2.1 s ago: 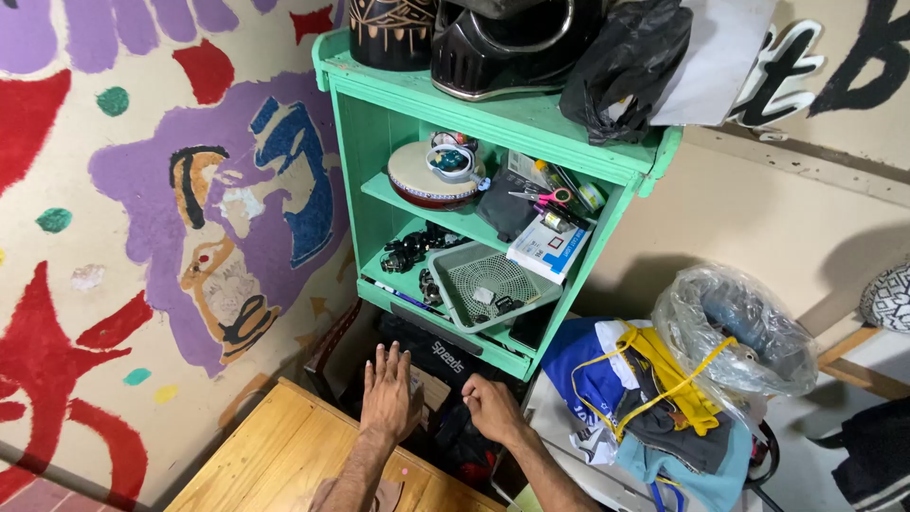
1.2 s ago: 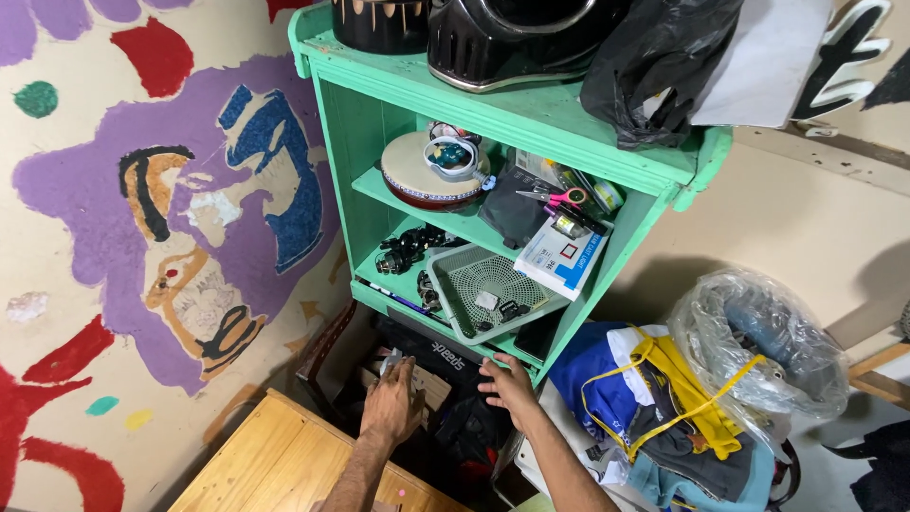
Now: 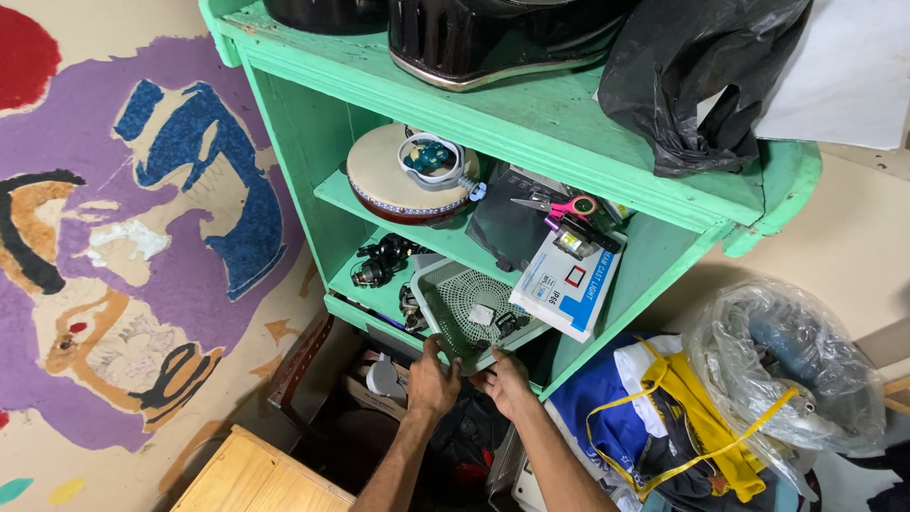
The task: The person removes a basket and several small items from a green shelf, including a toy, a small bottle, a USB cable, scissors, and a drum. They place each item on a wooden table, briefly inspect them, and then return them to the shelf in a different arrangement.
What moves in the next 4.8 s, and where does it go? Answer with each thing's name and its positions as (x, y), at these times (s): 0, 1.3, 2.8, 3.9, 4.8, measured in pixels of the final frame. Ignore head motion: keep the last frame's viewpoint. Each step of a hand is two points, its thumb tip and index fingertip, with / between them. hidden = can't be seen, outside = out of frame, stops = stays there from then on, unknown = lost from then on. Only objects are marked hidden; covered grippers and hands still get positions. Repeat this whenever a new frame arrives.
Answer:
pale green plastic basket: (476, 309) (478, 320) (467, 411) outside outside
left hand: (459, 359)/(439, 337) (454, 369)/(431, 347) (398, 414)/(374, 389) outside outside
right hand: (490, 336)/(498, 348) (501, 349)/(515, 355) (514, 468)/(509, 475) outside outside

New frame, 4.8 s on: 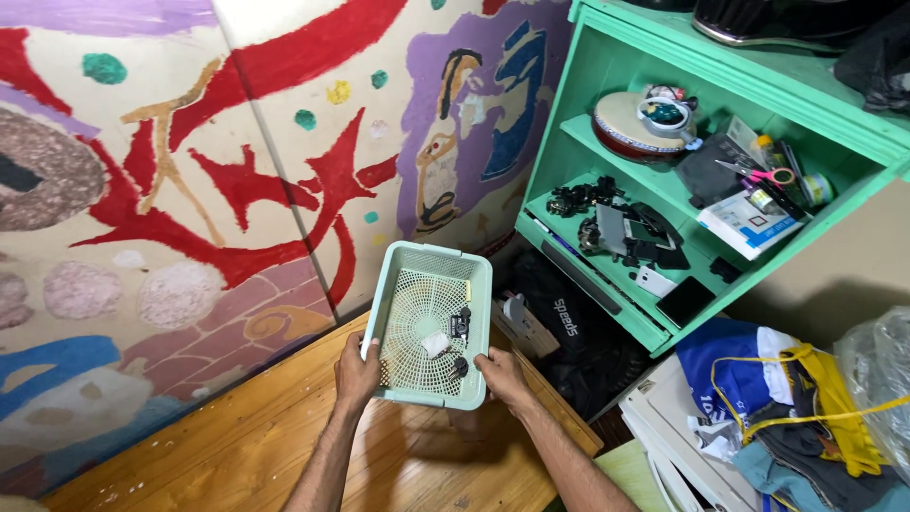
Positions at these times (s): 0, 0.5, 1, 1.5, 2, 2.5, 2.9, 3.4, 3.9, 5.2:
pale green plastic basket: (429, 324) (385, 348) (368, 364) (358, 367) (332, 391) (287, 427) (264, 437) (245, 447) (232, 451) (218, 453)
left hand: (374, 341)/(370, 333) (330, 373)/(328, 371) (319, 399)/(314, 397) (311, 411)/(306, 412) (286, 439)/(281, 434) (243, 474)/(240, 467) (229, 487)/(223, 477) (210, 498)/(203, 488) (198, 506)/(190, 498) (272, 455)/(249, 434)
right hand: (468, 362)/(472, 359) (435, 371)/(435, 381) (425, 371)/(433, 379) (420, 367)/(416, 371) (394, 388)/(391, 391) (347, 424)/(349, 417) (330, 427)/(332, 413) (312, 430)/(312, 417) (298, 432)/(301, 416) (340, 424)/(359, 392)

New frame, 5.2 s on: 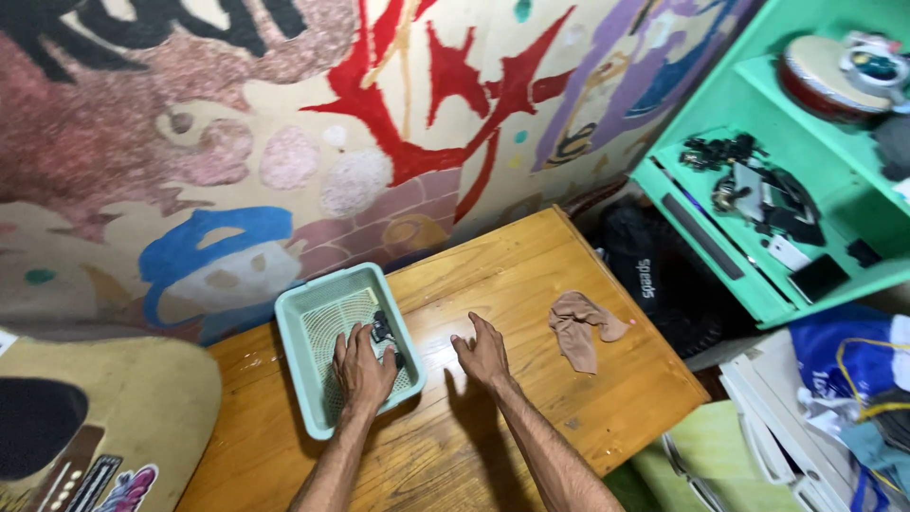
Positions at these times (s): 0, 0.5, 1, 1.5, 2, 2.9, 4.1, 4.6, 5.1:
left hand: (391, 352)/(372, 328) (479, 334)/(468, 305) (567, 322)/(561, 292) (691, 295)/(677, 269) (732, 279)/(724, 251) (732, 250)/(721, 225) (807, 186)/(794, 164) (793, 183)/(779, 164) (821, 188)/(808, 165)
right hand: (453, 339)/(469, 314) (528, 339)/(547, 314) (621, 336)/(645, 309) (718, 309)/(742, 290) (752, 293)/(776, 280) (785, 284)/(807, 274) (832, 234)/(845, 228) (812, 238)/(825, 233) (837, 226)/(854, 224)

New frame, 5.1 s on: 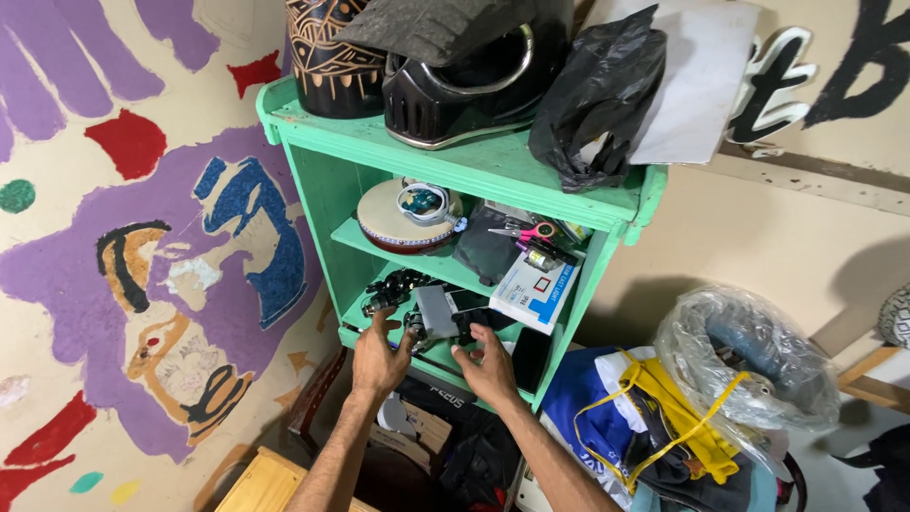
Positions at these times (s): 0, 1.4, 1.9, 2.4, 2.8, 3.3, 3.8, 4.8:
teal and white rattle toy: (422, 203) (422, 203) (422, 203) (422, 203) (417, 207) (419, 209) (409, 230) (351, 361)
left hand: (412, 334)/(396, 312) (437, 304)/(423, 284) (421, 278)/(394, 249) (422, 274)/(399, 240) (421, 274)/(397, 242) (421, 276)/(396, 247) (407, 268)/(390, 259) (342, 385)/(341, 367)
right hand: (453, 350)/(473, 327) (447, 325)/(456, 313) (430, 251)/(451, 233) (442, 236)/(455, 210) (442, 235)/(450, 221) (431, 237)/(440, 234) (422, 261)/(429, 253) (370, 415)/(377, 397)

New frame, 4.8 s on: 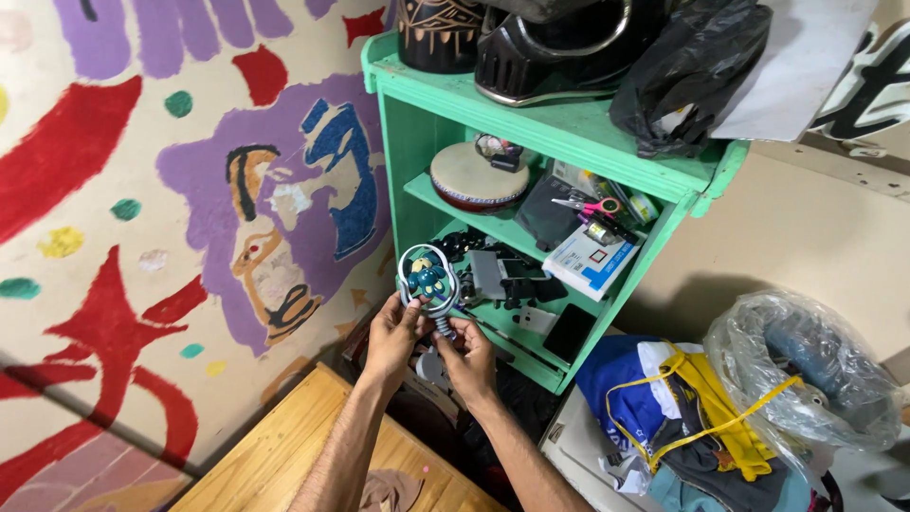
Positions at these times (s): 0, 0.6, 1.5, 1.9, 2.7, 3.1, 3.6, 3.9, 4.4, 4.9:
teal and white rattle toy: (428, 282) (350, 356) (367, 379) (384, 377) (380, 374) (360, 381) (358, 382) (367, 383) (375, 358) (364, 353)
left hand: (417, 303)/(415, 291) (337, 374)/(336, 353) (352, 385)/(356, 366) (371, 381)/(386, 387) (405, 434)/(393, 390) (365, 412)/(351, 387) (355, 403)/(339, 367) (362, 394)/(343, 358) (379, 383)/(349, 334) (366, 363)/(348, 338)
right hand: (435, 333)/(443, 321) (375, 366)/(374, 362) (393, 391)/(391, 381) (406, 387)/(406, 373) (404, 384)/(408, 378) (383, 390)/(384, 383) (378, 381)/(387, 384) (385, 364)/(386, 364) (394, 369)/(394, 330) (378, 363)/(377, 325)

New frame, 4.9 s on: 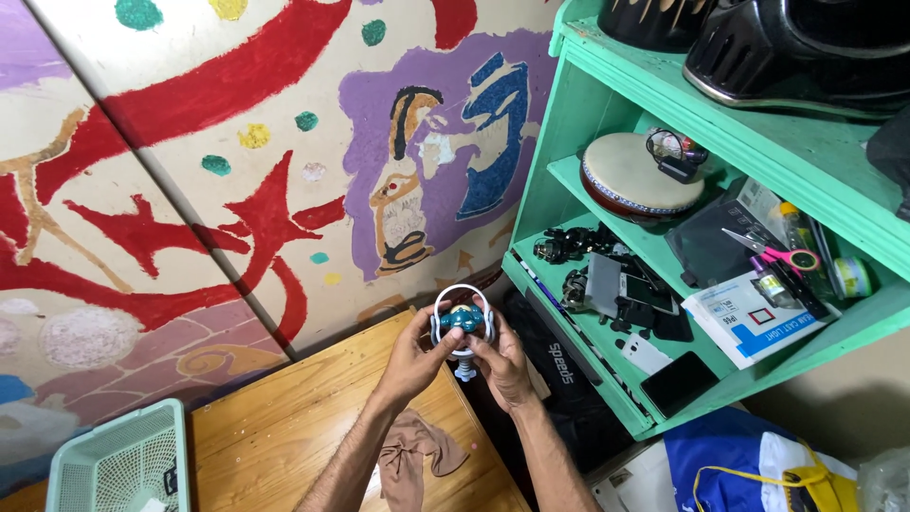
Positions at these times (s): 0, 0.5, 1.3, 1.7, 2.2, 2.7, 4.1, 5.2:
teal and white rattle toy: (462, 323) (446, 329) (344, 350) (273, 379) (260, 392) (266, 394) (259, 398) (259, 398)
left hand: (459, 331)/(449, 299) (443, 345)/(425, 311) (341, 373)/(322, 341) (266, 396)/(246, 371) (246, 409)/(231, 397) (262, 417)/(254, 403) (299, 380)/(287, 366) (474, 329)/(470, 307)
right hand: (469, 336)/(479, 298) (453, 342)/(465, 303) (352, 370)/(366, 347) (303, 392)/(308, 374) (285, 405)/(292, 389) (284, 406)/(289, 393) (340, 371)/(357, 354) (534, 350)/(554, 333)

